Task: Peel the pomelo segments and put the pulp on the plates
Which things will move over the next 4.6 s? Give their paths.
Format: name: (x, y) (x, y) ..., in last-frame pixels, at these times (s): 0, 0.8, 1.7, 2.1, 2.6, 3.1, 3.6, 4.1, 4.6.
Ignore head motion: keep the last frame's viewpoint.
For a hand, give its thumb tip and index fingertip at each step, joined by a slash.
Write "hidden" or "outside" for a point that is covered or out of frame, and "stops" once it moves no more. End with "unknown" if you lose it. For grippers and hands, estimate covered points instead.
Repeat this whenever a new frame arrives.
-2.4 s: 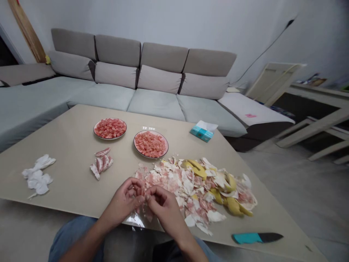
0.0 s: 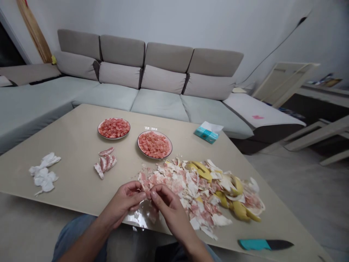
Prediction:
small piece of pink pomelo pulp: (147, 194) (145, 195) (147, 196) (148, 196) (148, 195) (135, 194) (140, 184) (139, 186) (140, 194)
left hand: (147, 192)/(147, 192) (147, 195)/(147, 199) (146, 195)/(148, 199) (146, 196)/(149, 199) (146, 194)/(147, 197) (145, 189)/(145, 191) (149, 181)/(151, 179) (145, 178)/(148, 181) (136, 171)/(153, 177)
right hand: (152, 191)/(151, 199) (149, 197)/(144, 194) (148, 197)/(147, 196) (151, 197)/(148, 197) (152, 195)/(150, 196) (155, 189)/(153, 192) (162, 143)/(156, 140) (165, 182)/(161, 182) (144, 196)/(139, 193)

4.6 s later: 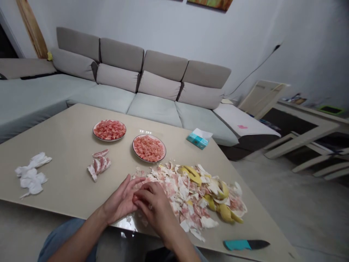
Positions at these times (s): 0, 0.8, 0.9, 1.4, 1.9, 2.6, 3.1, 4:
small piece of pink pomelo pulp: (134, 196) (142, 196) (142, 195) (145, 191) (157, 186) (155, 189) (152, 192) (151, 193)
left hand: (131, 174)/(147, 179) (141, 197)/(142, 195) (141, 196)/(141, 195) (137, 188)/(139, 185) (152, 150)/(152, 148) (155, 193)/(153, 186) (152, 194)/(151, 188) (149, 192)/(151, 189)
right hand: (138, 198)/(133, 195) (144, 198)/(141, 194) (144, 196)/(141, 193) (151, 192)/(147, 185) (159, 180)/(157, 179) (156, 193)/(152, 183) (153, 195)/(150, 190) (152, 195)/(151, 192)

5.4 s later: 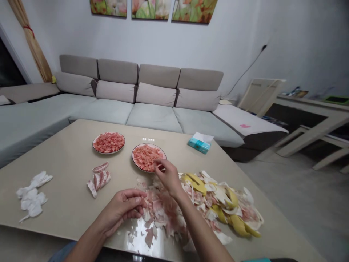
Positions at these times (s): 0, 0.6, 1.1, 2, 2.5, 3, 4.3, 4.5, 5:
small piece of pink pomelo pulp: (142, 200) (140, 196) (142, 198) (142, 201) (134, 191) (140, 194) (141, 199) (145, 195) (152, 153)
left hand: (143, 198)/(146, 197) (140, 194)/(140, 193) (144, 196)/(142, 194) (144, 198)/(144, 202) (135, 188)/(137, 189) (139, 193)/(141, 194) (140, 198)/(141, 199) (137, 191)/(138, 195) (140, 195)/(142, 200)
right hand: (157, 167)/(153, 162) (143, 198)/(140, 195) (145, 199)/(141, 197) (153, 194)/(150, 195) (143, 179)/(142, 171) (144, 192)/(139, 194) (147, 200)/(141, 203) (148, 196)/(144, 199) (149, 151)/(150, 149)

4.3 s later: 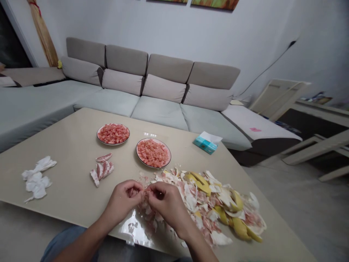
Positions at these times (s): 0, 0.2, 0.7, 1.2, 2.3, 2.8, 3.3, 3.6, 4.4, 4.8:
small piece of pink pomelo pulp: (145, 193) (150, 190) (158, 148) hidden hidden hidden hidden hidden hidden hidden
pomelo segment with white membrane: (95, 178) (95, 178) (95, 178) (95, 178) (95, 178) (97, 175) (80, 167) (97, 193) (138, 198) (141, 204)
left hand: (144, 192)/(144, 193) (142, 186)/(142, 189) (144, 189)/(145, 194) (144, 195)/(146, 196) (120, 145)/(118, 143) (105, 160)/(106, 156) (84, 164)/(89, 159) (91, 207)/(97, 185) (137, 200)/(139, 190) (141, 205)/(146, 200)
right hand: (151, 195)/(145, 197) (153, 191)/(148, 193) (155, 146)/(155, 144) (163, 178)/(158, 178) (157, 192)/(150, 191) (148, 191)/(150, 209) (131, 210)/(142, 226) (113, 217)/(115, 207) (153, 214)/(149, 201) (154, 217)/(146, 205)

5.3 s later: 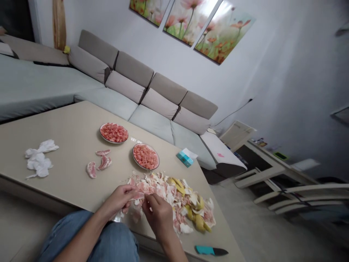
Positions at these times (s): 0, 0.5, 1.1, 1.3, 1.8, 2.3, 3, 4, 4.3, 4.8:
pomelo segment with white membrane: (139, 194) (138, 197) (128, 187) (129, 186) (134, 189) (135, 191) (129, 186) (133, 189) (132, 189) (133, 186)
left hand: (141, 190)/(141, 194) (142, 197)/(145, 198) (129, 180)/(132, 178) (132, 183)/(134, 179) (139, 191)/(138, 188) (140, 194)/(138, 191) (131, 182)/(132, 178) (135, 185)/(137, 183) (134, 184)/(138, 181) (134, 186)/(134, 180)
right hand: (147, 199)/(143, 200) (150, 195)/(151, 204) (163, 194)/(161, 205) (166, 192)/(165, 195) (142, 194)/(138, 190) (142, 192)/(143, 199) (165, 195)/(164, 196) (139, 187)/(135, 191) (138, 188)/(135, 185) (140, 192)/(137, 190)

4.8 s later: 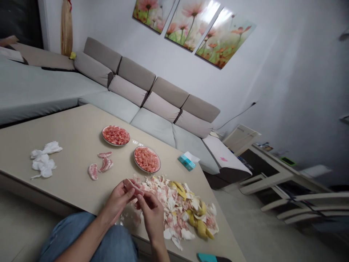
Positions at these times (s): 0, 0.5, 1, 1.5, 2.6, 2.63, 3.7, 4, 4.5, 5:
pomelo segment with white membrane: (134, 188) (133, 188) (132, 194) (131, 192) (132, 198) (132, 198) (123, 192) (124, 194) (125, 193) (121, 192)
left hand: (135, 188)/(134, 182) (134, 187)/(134, 174) (134, 187)/(138, 179) (132, 183)/(138, 179) (137, 193)/(137, 191) (137, 193)/(138, 191) (126, 178)/(131, 180) (129, 180)/(132, 182) (130, 183)/(132, 181) (121, 176)/(129, 178)
right hand: (140, 194)/(138, 193) (139, 198)/(135, 201) (136, 201)/(134, 206) (176, 197)/(178, 206) (137, 193)/(139, 201) (137, 194)/(139, 202) (166, 201)/(166, 196) (127, 201)/(124, 198) (124, 198)/(123, 202) (152, 200)/(151, 209)

